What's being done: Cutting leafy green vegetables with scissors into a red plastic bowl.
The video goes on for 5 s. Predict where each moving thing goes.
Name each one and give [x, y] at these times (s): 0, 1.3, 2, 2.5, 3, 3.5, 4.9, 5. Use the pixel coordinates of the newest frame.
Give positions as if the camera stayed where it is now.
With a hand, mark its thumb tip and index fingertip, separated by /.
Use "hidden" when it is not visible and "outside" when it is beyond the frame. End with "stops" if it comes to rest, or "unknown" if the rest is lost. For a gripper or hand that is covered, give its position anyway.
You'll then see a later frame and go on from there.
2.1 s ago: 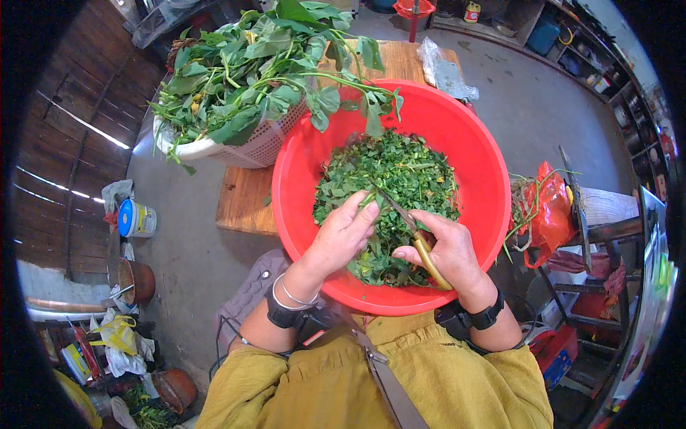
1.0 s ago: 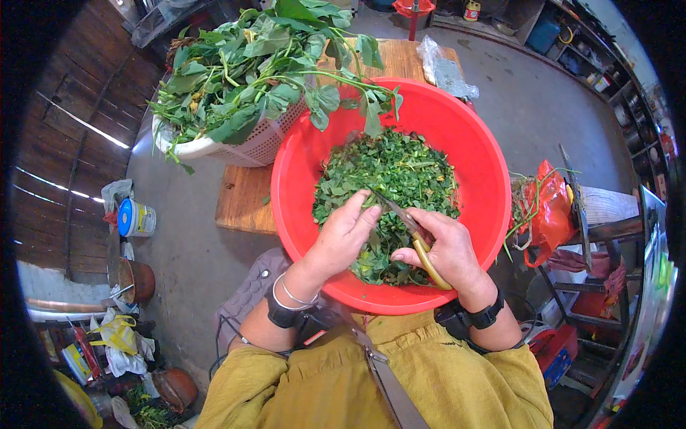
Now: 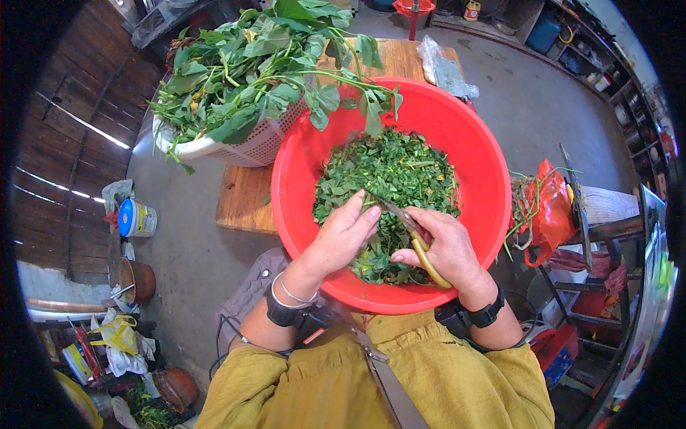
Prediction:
handful of leafy greens: [369, 202] [365, 196] [367, 200] [356, 188] [365, 200] [357, 190] stops
left hand: [377, 207]/[384, 204] [374, 207]/[380, 199] [374, 208]/[381, 203] [361, 197]/[368, 191] [372, 211]/[370, 209] [361, 199]/[367, 184] [373, 205]/[376, 208] [372, 203]/[375, 207]

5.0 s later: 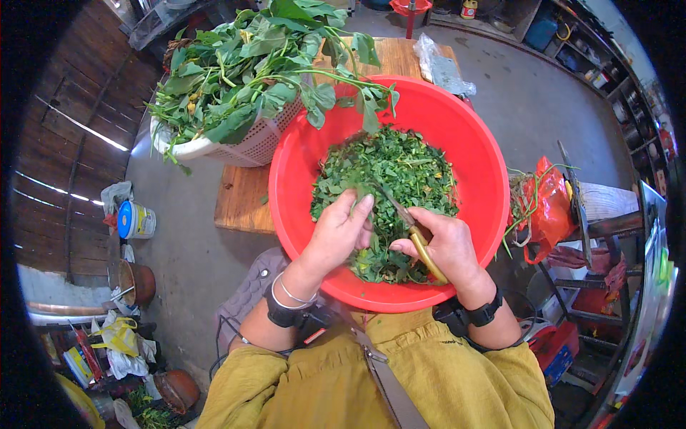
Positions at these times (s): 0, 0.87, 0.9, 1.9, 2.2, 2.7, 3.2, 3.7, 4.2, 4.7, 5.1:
yellow-handled scissors: [413, 230] [412, 230] [413, 229] [416, 230] [411, 234] [413, 230] [423, 238] [410, 229] [402, 238] [400, 239] [420, 223]
handful of leafy greens: [360, 190] [366, 191] [368, 185] [367, 194] [375, 208] [359, 193] [382, 208] hidden hidden hidden hidden
short green stem with a broad leaf: hidden hidden hidden hidden hidden hidden hidden hidden [263, 83] [158, 35] [284, 120]
left hand: [370, 201]/[374, 205] [374, 207]/[382, 199] [373, 205]/[382, 197] [365, 200]/[369, 199] [367, 210]/[371, 209] [363, 199]/[367, 193] [379, 216]/[378, 202] [290, 138]/[290, 132] [243, 90]/[241, 80] [177, 42]/[181, 39] [300, 127]/[299, 119]
right hand: [393, 250]/[410, 218] [393, 250]/[408, 217] [394, 247]/[409, 214] [396, 246]/[412, 204] [393, 255]/[407, 208] [395, 251]/[408, 208] [400, 245]/[415, 212] [402, 244]/[412, 211] [398, 250]/[405, 222] [398, 252]/[404, 225] [398, 238]/[417, 201]

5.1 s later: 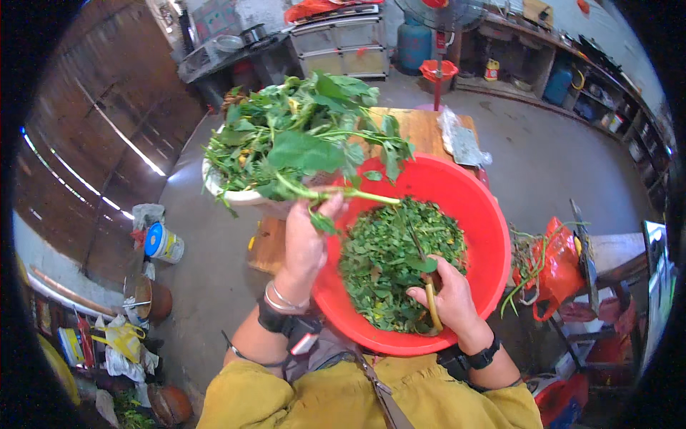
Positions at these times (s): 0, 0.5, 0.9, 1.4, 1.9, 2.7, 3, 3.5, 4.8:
yellow-handled scissors: [428, 281] [436, 282] [436, 287] [414, 298] stops
short green stem with a broad leaf: [322, 189] [401, 264] [422, 284] [407, 288] [406, 288] hidden hidden hidden [398, 281]
long curved leafy vine: [352, 133] [352, 133] [352, 133] [339, 135] [278, 70] [426, 236] [424, 231] [404, 226] [437, 197]
left hand: [334, 196]/[333, 189] [395, 285]/[402, 273] [384, 275]/[402, 250] [294, 151]/[292, 147] [232, 58]/[243, 54] [393, 225]/[412, 214] [403, 234]/[421, 221] [383, 217]/[389, 224] [287, 194]/[299, 192]
right hand: [408, 293]/[427, 262] [415, 288]/[423, 267] [416, 296]/[422, 273] [408, 305]/[418, 280] [407, 306]/[417, 281] [423, 313]/[422, 286] [430, 250]/[436, 229] [422, 234]/[422, 224] [456, 207]/[449, 205]

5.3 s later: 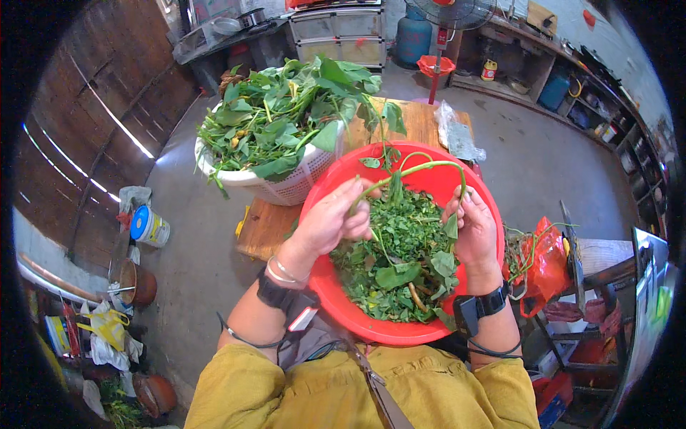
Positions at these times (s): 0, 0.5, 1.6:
long curved leafy vine: [442, 163] [445, 176] [395, 216]
left hand: [353, 183]/[372, 199] [355, 234]/[359, 251] [405, 226]/[399, 218]
right hand: [464, 194]/[456, 190] [470, 189]/[464, 185] [408, 231]/[407, 225]

